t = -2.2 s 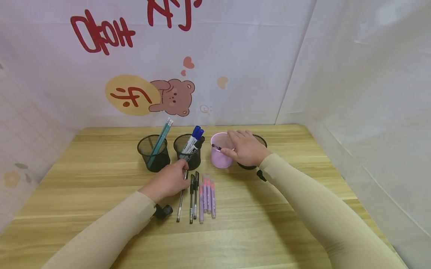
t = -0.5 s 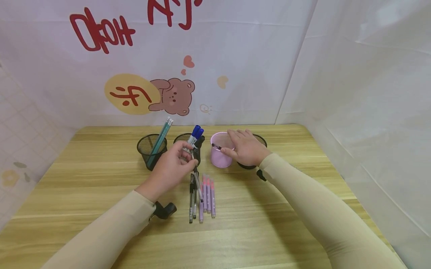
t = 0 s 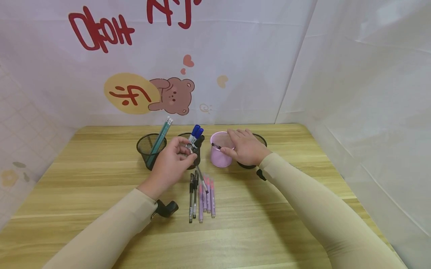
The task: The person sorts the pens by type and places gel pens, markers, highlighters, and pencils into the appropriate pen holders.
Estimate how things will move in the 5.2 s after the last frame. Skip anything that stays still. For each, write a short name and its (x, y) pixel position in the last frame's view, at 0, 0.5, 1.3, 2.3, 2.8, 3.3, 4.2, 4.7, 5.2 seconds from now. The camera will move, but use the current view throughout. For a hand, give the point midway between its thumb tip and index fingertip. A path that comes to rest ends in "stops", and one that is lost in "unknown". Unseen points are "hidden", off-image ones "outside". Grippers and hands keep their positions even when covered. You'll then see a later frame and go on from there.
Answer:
black-capped clear gel pen: (199, 170) (200, 165) (195, 143) (199, 139) (205, 141) (209, 143) (214, 145) stops
left hand: (193, 149) (193, 147) (180, 133) (185, 133) (191, 136) (197, 139) (203, 139) (206, 141) (205, 145)

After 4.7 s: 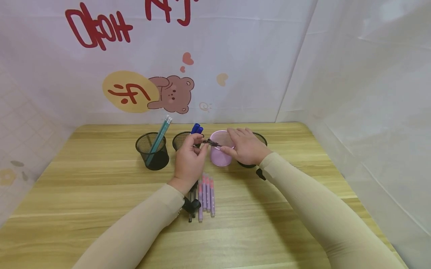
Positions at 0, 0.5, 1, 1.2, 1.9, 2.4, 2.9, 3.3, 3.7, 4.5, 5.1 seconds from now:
left hand: (206, 140) (205, 144) (200, 153) (198, 158) (192, 175) (192, 177) (193, 178) (191, 178) (188, 178) (188, 175) (191, 171)

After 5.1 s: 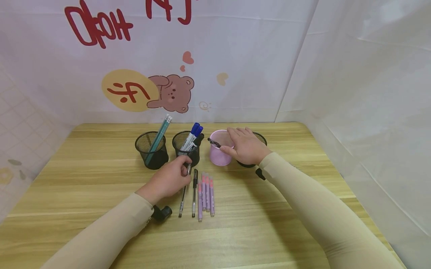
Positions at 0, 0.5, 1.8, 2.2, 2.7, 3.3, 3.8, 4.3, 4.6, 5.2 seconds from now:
black-capped clear gel pen: (185, 191) (186, 188) (194, 170) (195, 166) (196, 159) (195, 148) (195, 136) (197, 134) (200, 136) (205, 140)
left hand: (191, 170) (192, 167) (192, 151) (191, 147) (190, 142) (183, 134) (181, 127) (184, 126) (186, 128) (192, 133)

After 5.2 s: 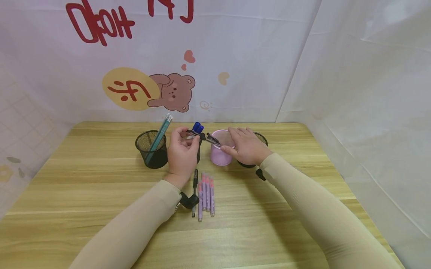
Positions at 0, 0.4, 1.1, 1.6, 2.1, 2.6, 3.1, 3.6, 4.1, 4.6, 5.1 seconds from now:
black-capped clear gel pen: (206, 139) (209, 141) (228, 146) stops
left hand: (193, 132) (197, 133) (202, 139) (203, 149) (198, 169) stops

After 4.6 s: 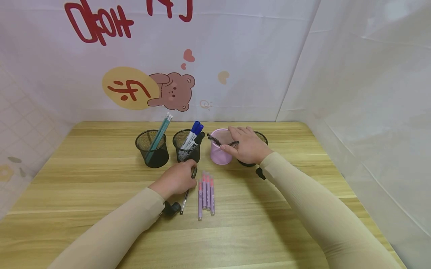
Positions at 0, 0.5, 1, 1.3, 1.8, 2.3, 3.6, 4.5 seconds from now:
black-capped clear gel pen: (188, 191) (189, 190) (191, 188) (192, 186) (194, 183) (198, 177) (198, 141) (201, 133)
left hand: (195, 173) (197, 171) (197, 167) (198, 166) (201, 162) (201, 156) (188, 130) (186, 125)

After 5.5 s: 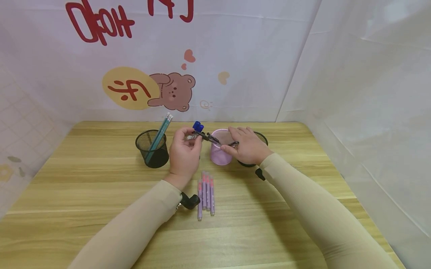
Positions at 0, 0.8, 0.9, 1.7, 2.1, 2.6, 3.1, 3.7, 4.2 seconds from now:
black-capped clear gel pen: (211, 140) (219, 144) stops
left hand: (197, 133) (202, 140) (203, 140) (199, 150) (200, 157) (199, 166) (199, 175) (200, 182) (201, 183)
right hand: (226, 138) (226, 137) (226, 137) (228, 135) (235, 132) (254, 136) stops

